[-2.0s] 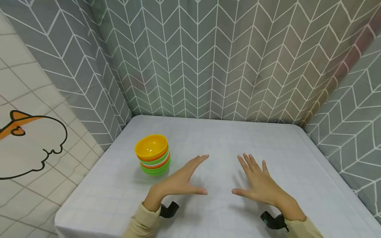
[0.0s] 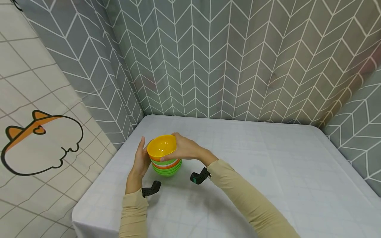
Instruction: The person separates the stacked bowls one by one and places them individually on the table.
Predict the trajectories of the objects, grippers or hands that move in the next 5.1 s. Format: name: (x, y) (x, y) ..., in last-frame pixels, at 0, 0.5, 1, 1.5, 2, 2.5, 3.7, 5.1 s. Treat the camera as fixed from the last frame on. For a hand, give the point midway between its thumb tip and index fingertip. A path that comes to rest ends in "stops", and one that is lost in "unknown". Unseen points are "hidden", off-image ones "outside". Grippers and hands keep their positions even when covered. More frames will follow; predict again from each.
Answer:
yellow bowl: (162, 147) (162, 145) (186, 129) (217, 140) (220, 149) (219, 152) stops
orange bowl: (162, 160) (162, 160) (162, 160) (162, 160) (162, 160) (162, 160) (162, 160) (160, 149)
right hand: (163, 148) (163, 146) (188, 130) (220, 141) (223, 150) (223, 152) (226, 155) (166, 150)

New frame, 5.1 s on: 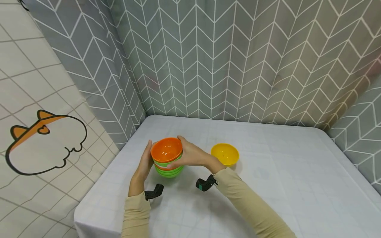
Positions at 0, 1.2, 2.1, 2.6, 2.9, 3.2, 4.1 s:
orange bowl: (167, 150) (168, 147) (208, 136) (234, 143) (250, 146) (256, 150) (255, 158)
right hand: (169, 150) (168, 147) (208, 137) (235, 143) (251, 147) (259, 151) (259, 158)

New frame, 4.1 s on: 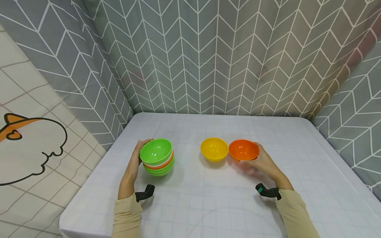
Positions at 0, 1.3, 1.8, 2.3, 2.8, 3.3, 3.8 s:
green bowl: (156, 152) (156, 152) (156, 152) (151, 152) (152, 151) (156, 145) (189, 140)
right hand: (247, 151) (230, 143) (173, 150) (156, 154) (155, 153) (159, 147) (190, 142)

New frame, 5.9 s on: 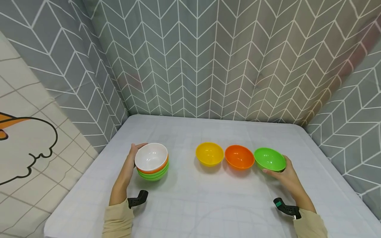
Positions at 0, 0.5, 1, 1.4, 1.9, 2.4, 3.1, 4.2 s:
white bowl: (151, 157) (151, 157) (151, 157) (151, 157) (151, 157) (147, 157) (158, 148) (213, 180)
right hand: (273, 163) (283, 161) (244, 140) (190, 147) (156, 158) (150, 159) (159, 152) (215, 183)

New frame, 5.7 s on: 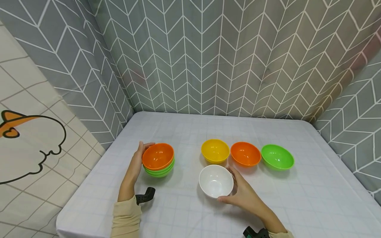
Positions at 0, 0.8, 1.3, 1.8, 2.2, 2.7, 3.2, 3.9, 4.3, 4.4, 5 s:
orange bowl: (158, 157) (158, 157) (158, 157) (157, 156) (157, 156) (157, 156) (156, 155) (183, 149) (209, 155) (214, 157) (243, 168)
right hand: (222, 183) (197, 159) (175, 155) (161, 158) (156, 161) (156, 160) (156, 159) (184, 151) (209, 157) (215, 158) (244, 170)

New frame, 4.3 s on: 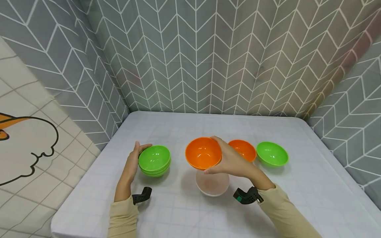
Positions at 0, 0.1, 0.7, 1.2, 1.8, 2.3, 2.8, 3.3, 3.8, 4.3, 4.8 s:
orange bowl: (204, 153) (209, 155) (237, 165) (249, 178) (248, 181) stops
right hand: (205, 155) (210, 157) (239, 168) (251, 180) (252, 182) (252, 185) (256, 183) (238, 167) (190, 155) (165, 153) (157, 159)

